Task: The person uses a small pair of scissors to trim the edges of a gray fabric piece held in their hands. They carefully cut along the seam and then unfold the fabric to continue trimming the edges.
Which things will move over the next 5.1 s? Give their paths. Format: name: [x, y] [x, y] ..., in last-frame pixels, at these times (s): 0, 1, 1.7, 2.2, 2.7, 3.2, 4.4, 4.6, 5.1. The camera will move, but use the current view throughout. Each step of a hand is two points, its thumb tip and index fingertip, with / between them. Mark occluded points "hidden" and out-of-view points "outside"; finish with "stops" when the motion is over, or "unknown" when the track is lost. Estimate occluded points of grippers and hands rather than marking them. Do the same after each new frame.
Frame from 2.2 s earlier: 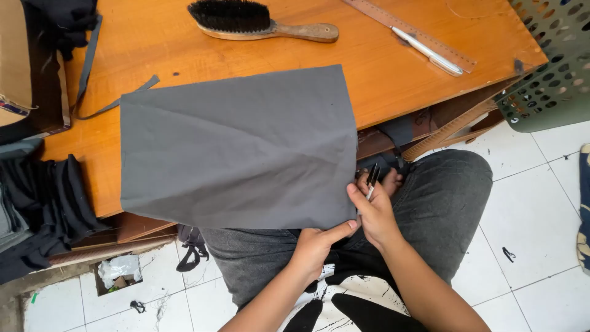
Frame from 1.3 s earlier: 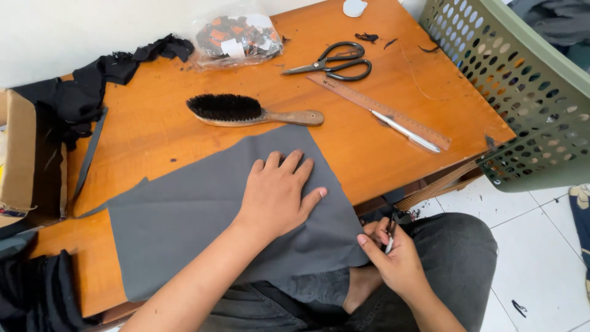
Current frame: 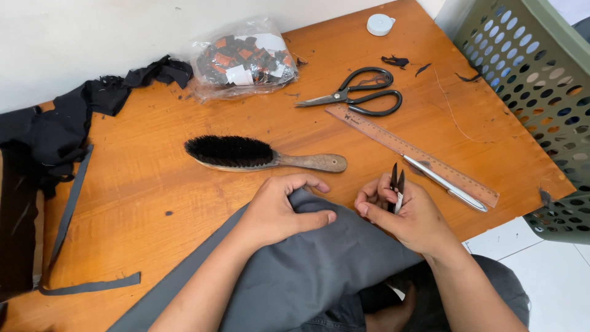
gray fabric piece: [281, 269] [283, 275] [273, 276] [274, 276] [270, 276] [268, 274] [260, 276] stops
small thread snips: [396, 189] [395, 197] [364, 209] [357, 219] [362, 223] [357, 222] stops
left hand: [327, 214]/[328, 189] [338, 224]/[338, 220] [334, 216]/[341, 210] [340, 234]/[340, 217] [337, 223]/[335, 206] [339, 222]/[337, 211] [332, 218]/[329, 215] stops
right hand: [361, 206]/[392, 205] [359, 211]/[393, 211] [373, 194]/[361, 226] [365, 198]/[358, 238] [375, 205]/[361, 242] [366, 204]/[359, 246] [355, 209]/[376, 241] stops

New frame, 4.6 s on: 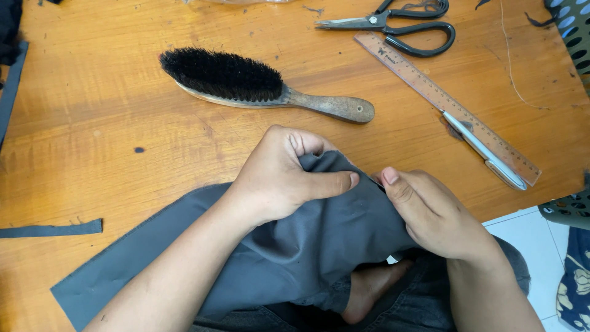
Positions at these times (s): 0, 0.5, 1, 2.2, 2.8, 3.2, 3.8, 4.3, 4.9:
left hand: [357, 179]/[355, 176] [359, 180]/[357, 177] [363, 182]/[367, 170] [362, 183]/[371, 164] [363, 186]/[368, 167] [363, 187]/[368, 172] [366, 186]/[353, 188] [366, 188]/[349, 191] [369, 188]/[357, 187]
right hand: [385, 170]/[403, 210] [385, 170]/[398, 214] [386, 170]/[399, 211] [384, 171]/[396, 214] [384, 172]/[387, 216] [382, 174]/[401, 211] stops

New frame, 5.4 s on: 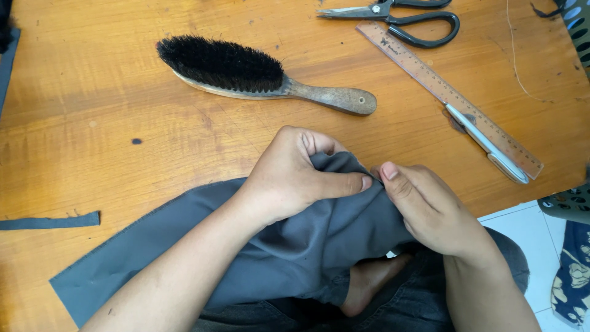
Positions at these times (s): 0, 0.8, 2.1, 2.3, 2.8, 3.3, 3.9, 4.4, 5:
gray fabric piece: [263, 237] [264, 237] [258, 223] [265, 233] [273, 240] [278, 244] stops
small thread snips: [378, 180] [397, 171] [441, 168] [435, 176] [435, 181] [408, 183] [413, 175] [391, 190] [390, 181]
left hand: [372, 181]/[364, 177] [371, 180]/[363, 175] [317, 162]/[323, 134] [333, 128]/[326, 139] [364, 175]/[365, 169] [373, 180]/[378, 177] [370, 178]/[357, 167] [371, 175]/[362, 173] [365, 158]/[359, 166]
right hand: [385, 164]/[403, 205] [422, 159]/[396, 195] [397, 203]/[436, 189] [389, 205]/[431, 194] [389, 206]/[432, 198] [426, 173]/[413, 207] [432, 162]/[405, 192] [403, 168]/[389, 207] [403, 170]/[389, 208]

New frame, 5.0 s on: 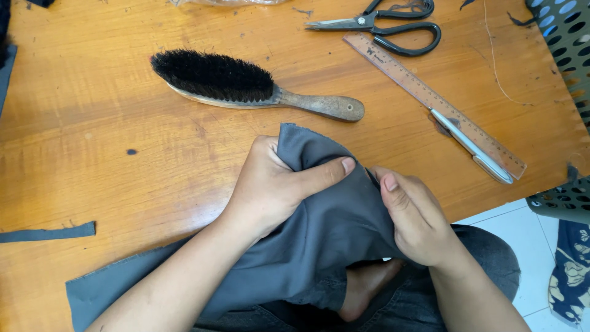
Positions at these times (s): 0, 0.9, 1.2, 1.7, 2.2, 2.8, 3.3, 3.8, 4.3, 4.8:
small thread snips: [376, 184] [372, 176] [373, 177] [376, 165] [371, 178] stops
left hand: [350, 162]/[346, 170] [351, 162]/[341, 181] [351, 157]/[321, 187] [363, 178]/[359, 185] [352, 164]/[349, 174] [352, 164]/[341, 184] [352, 165]/[331, 190] [351, 164]/[341, 186] [353, 166]/[344, 184] [353, 166]/[332, 192]
right hand: [387, 173]/[377, 210] [382, 166]/[366, 205] [385, 164]/[349, 192] [394, 160]/[366, 190] [383, 164]/[385, 206] [381, 167]/[379, 206] [380, 168]/[384, 207] [380, 167]/[378, 208] [380, 166]/[376, 207] [380, 165]/[370, 208]

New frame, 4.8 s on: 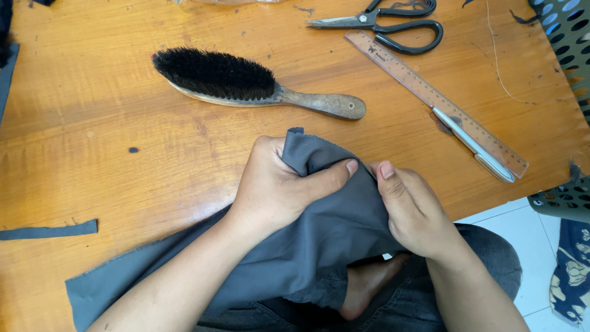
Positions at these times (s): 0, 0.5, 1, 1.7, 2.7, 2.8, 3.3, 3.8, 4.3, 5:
left hand: [355, 163]/[334, 189] [356, 163]/[337, 188] [356, 165]/[351, 180] [359, 167]/[355, 180] [354, 169]/[352, 183] [354, 168]/[329, 194] [355, 172]/[343, 191] [356, 173]/[344, 192] [359, 179]/[351, 192] [355, 170]/[354, 182]
right hand: [382, 162]/[372, 205] [382, 163]/[372, 204] [381, 164]/[372, 204] [382, 164]/[376, 206] [381, 164]/[371, 205] [380, 165]/[380, 207] [379, 166]/[378, 206] [377, 165]/[377, 206] [378, 165]/[370, 206] [379, 165]/[356, 202]

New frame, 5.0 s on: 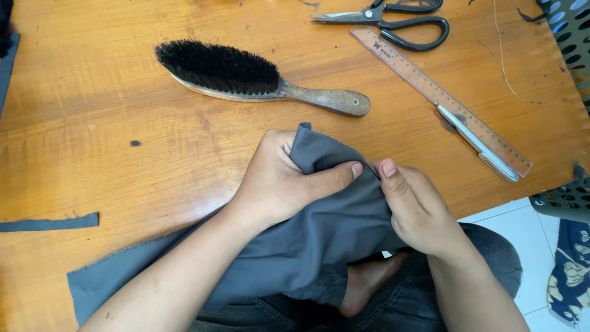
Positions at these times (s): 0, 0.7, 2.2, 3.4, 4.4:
left hand: [360, 167]/[359, 179] [364, 177]/[364, 183] [364, 177]/[368, 180] [357, 167]/[318, 185] [359, 163]/[322, 188]
right hand: [384, 162]/[360, 199] [384, 161]/[373, 205] [384, 162]/[383, 204] [386, 161]/[360, 200] [387, 160]/[375, 204]

